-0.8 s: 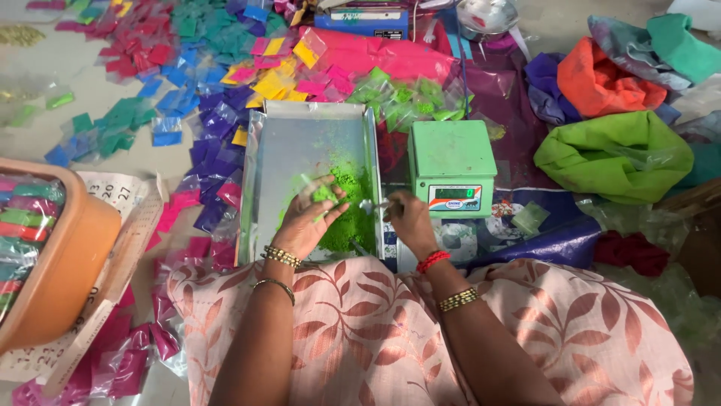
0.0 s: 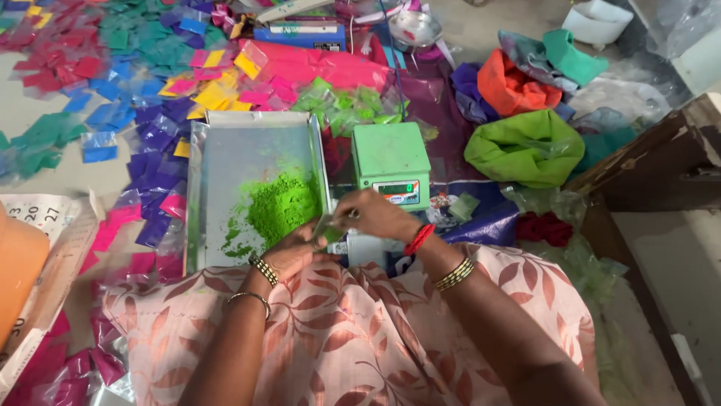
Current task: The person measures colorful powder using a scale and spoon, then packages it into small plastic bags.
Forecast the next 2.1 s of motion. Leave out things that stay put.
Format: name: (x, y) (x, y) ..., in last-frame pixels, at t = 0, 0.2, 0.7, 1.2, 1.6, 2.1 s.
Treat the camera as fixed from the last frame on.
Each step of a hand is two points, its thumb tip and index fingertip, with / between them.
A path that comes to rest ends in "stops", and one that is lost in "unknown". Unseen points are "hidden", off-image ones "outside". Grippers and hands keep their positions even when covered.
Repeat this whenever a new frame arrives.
small plastic bag of green powder: (329, 229) (379, 160) (397, 159) (410, 149) stops
empty clear plastic bag: hidden hidden hidden (441, 129) (362, 205) (346, 212)
left hand: (323, 239)/(336, 219) (333, 226)/(331, 219) (372, 270)/(371, 238) (361, 253)/(359, 245) (366, 231)/(364, 224) (348, 224)/(351, 216)
right hand: (342, 228)/(337, 224) (390, 161)/(386, 159) (398, 169)/(392, 163) (430, 148)/(430, 136) (375, 201)/(364, 184) (364, 206)/(350, 199)

